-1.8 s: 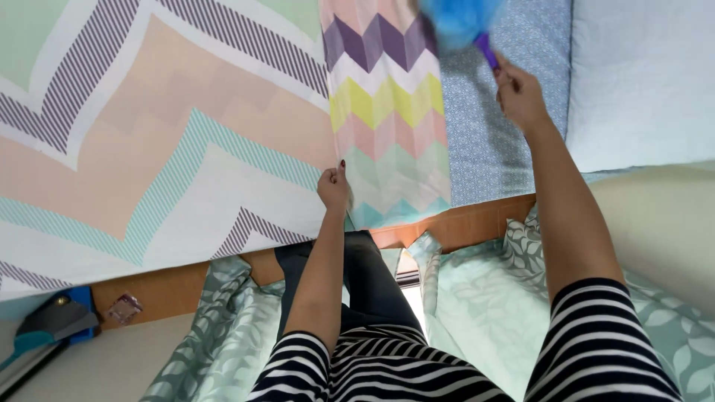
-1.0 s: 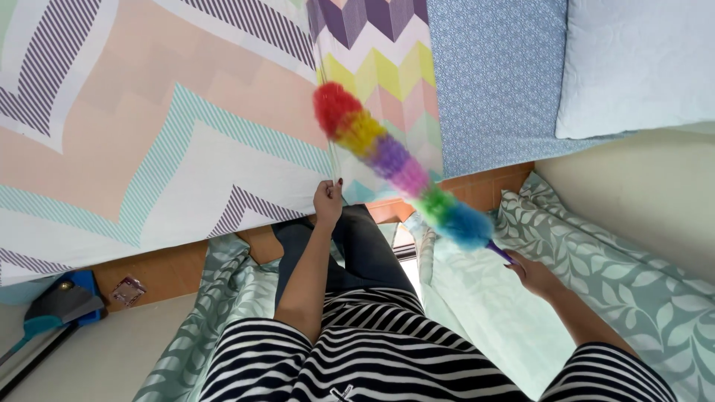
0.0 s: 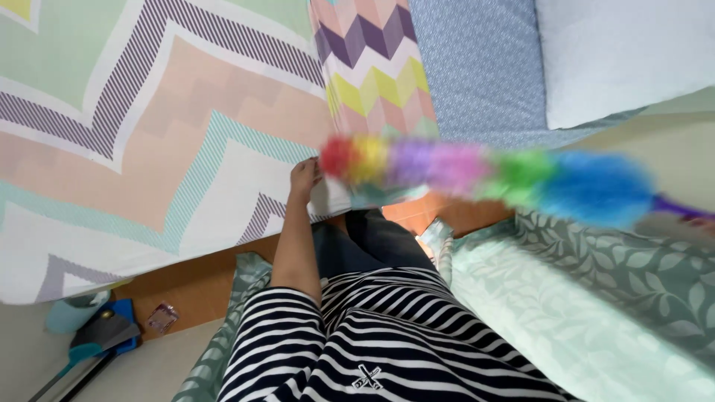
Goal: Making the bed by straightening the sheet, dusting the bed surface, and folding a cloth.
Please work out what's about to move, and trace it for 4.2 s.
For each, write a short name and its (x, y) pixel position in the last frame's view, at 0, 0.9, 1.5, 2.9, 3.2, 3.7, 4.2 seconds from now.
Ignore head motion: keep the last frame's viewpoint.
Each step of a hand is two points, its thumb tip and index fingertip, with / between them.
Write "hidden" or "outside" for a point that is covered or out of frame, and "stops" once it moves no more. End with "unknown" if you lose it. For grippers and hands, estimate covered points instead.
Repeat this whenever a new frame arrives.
rainbow feather duster: (453, 224) (435, 197) (415, 202) (310, 86) (215, 183) (117, 342) outside
pastel chevron bed sheet: (190, 106) (226, 51) stops
left hand: (314, 160)/(319, 160) (343, 225)/(341, 226) (318, 185)/(321, 185) (293, 235)/(294, 217) (275, 273)/(270, 259) (181, 313)/(166, 321) outside

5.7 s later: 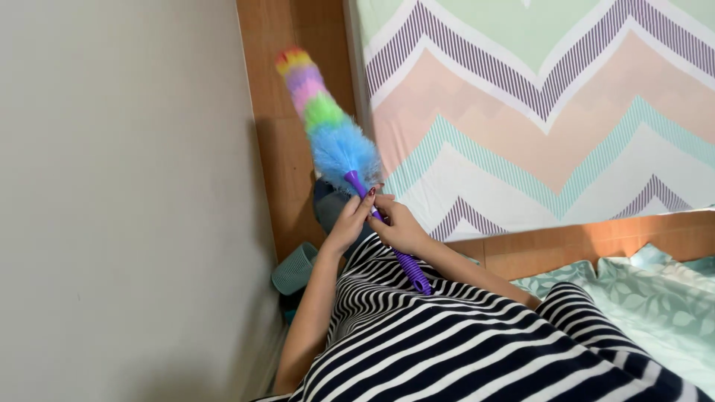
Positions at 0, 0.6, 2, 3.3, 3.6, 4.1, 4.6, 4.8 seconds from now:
rainbow feather duster: (333, 136) outside outside outside outside outside outside outside
left hand: (368, 195)/(380, 189) outside outside outside outside outside outside outside
right hand: (368, 219)/(365, 213) outside outside outside outside outside outside outside

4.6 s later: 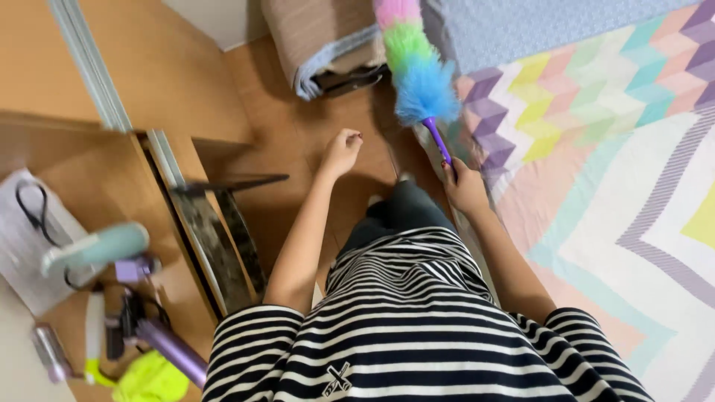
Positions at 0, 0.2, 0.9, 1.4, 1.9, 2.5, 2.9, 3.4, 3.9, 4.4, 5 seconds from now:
rainbow feather duster: (416, 65) (423, 7) outside (406, 25) (411, 35) (411, 11) stops
brown striped cloth: (318, 28) (318, 28) (318, 28) (318, 28) (322, 22) (322, 12) (323, 6) outside outside outside outside
light blue patterned cloth: (324, 58) (324, 58) (324, 58) (324, 58) (324, 58) (372, 12) outside outside outside outside outside
left hand: (361, 138)/(359, 135) (361, 98)/(360, 96) (365, 28)/(362, 8) (365, 14)/outside (350, 2)/outside outside outside outside outside outside outside
right hand: (445, 165)/(449, 161) (455, 109)/(459, 105) (447, 80)/(452, 82) (430, 88)/(436, 88) (416, 74)/(429, 76) (384, 16)/(403, 26) (361, 26)/(378, 22) (382, 17)/(405, 30) outside outside outside

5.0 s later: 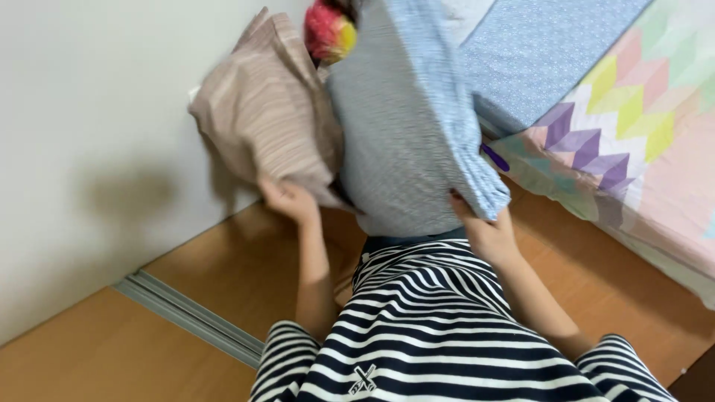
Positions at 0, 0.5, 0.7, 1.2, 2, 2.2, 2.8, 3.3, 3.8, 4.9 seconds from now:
brown striped cloth: (268, 117) (349, 118) stops
light blue patterned cloth: (413, 123) (597, 190) (641, 230) outside outside outside outside outside outside outside
left hand: (282, 182)/(262, 165) (427, 165)/(425, 163) (441, 185)/(440, 186) (569, 214)/(585, 223) outside outside (701, 210)/(684, 202) outside/(695, 135) outside outside
right hand: (452, 202)/(453, 179) (591, 266)/(614, 250) (643, 327)/(664, 307) outside outside outside outside outside outside outside

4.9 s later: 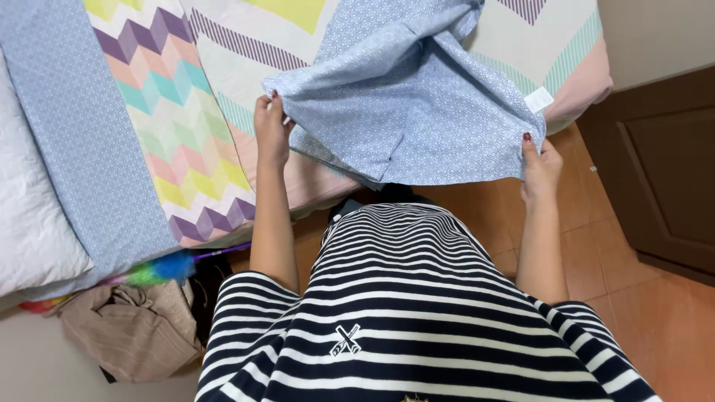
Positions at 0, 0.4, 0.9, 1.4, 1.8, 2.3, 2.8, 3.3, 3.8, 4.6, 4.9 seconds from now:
light blue patterned cloth: (408, 100) (391, 93) (402, 97) (398, 95) (392, 91) (396, 98) (383, 82) (395, 131) outside outside (340, 22)
left hand: (279, 98)/(282, 98) (435, 181)/(438, 166) (448, 193)/(442, 165) (378, 147)/(386, 144) (398, 217)/(393, 186) (397, 214)/(403, 190) (334, 159)/(326, 176) (368, 168)/(367, 175) outside (353, 113)/(361, 112) (353, 144)/(369, 140)
right hand: (523, 136)/(521, 129) (470, 143)/(461, 146) (490, 143)/(488, 136) (448, 183)/(437, 179) (466, 65)/(475, 60) (430, 83)/(433, 84) (416, 57)/(444, 59) (443, 100)/(432, 113) unknown

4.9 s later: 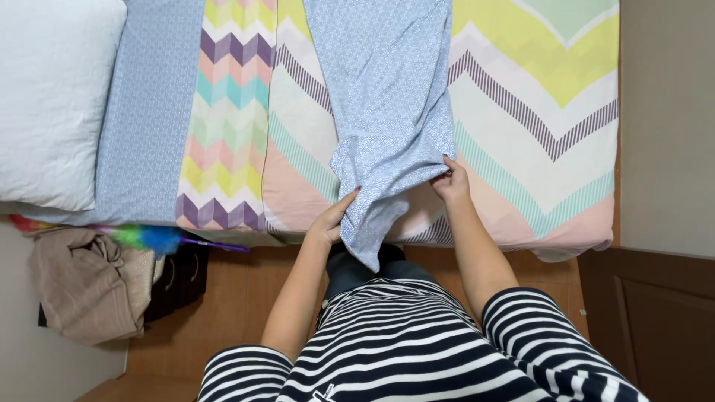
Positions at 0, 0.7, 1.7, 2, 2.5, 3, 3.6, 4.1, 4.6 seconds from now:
light blue patterned cloth: (385, 95) (368, 91) (386, 148) (408, 87) (391, 152) (424, 129) (394, 184) (391, 218) (381, 255)
left hand: (355, 189)/(370, 192) (333, 209)/(339, 187) (329, 257)/(323, 250) (256, 113)/(245, 94) (318, 247)/(308, 248) (259, 173)/(259, 170) (295, 256)/(295, 257) (270, 299)/(278, 302) (272, 327)/(277, 327)
right hand: (445, 155)/(440, 150) (474, 136)/(460, 130) (476, 231)/(478, 232) (637, 87)/(647, 82) (470, 235)/(474, 234) (610, 158)/(627, 145) (483, 270)/(479, 270) (496, 317)/(492, 311) (472, 346)/(472, 340)

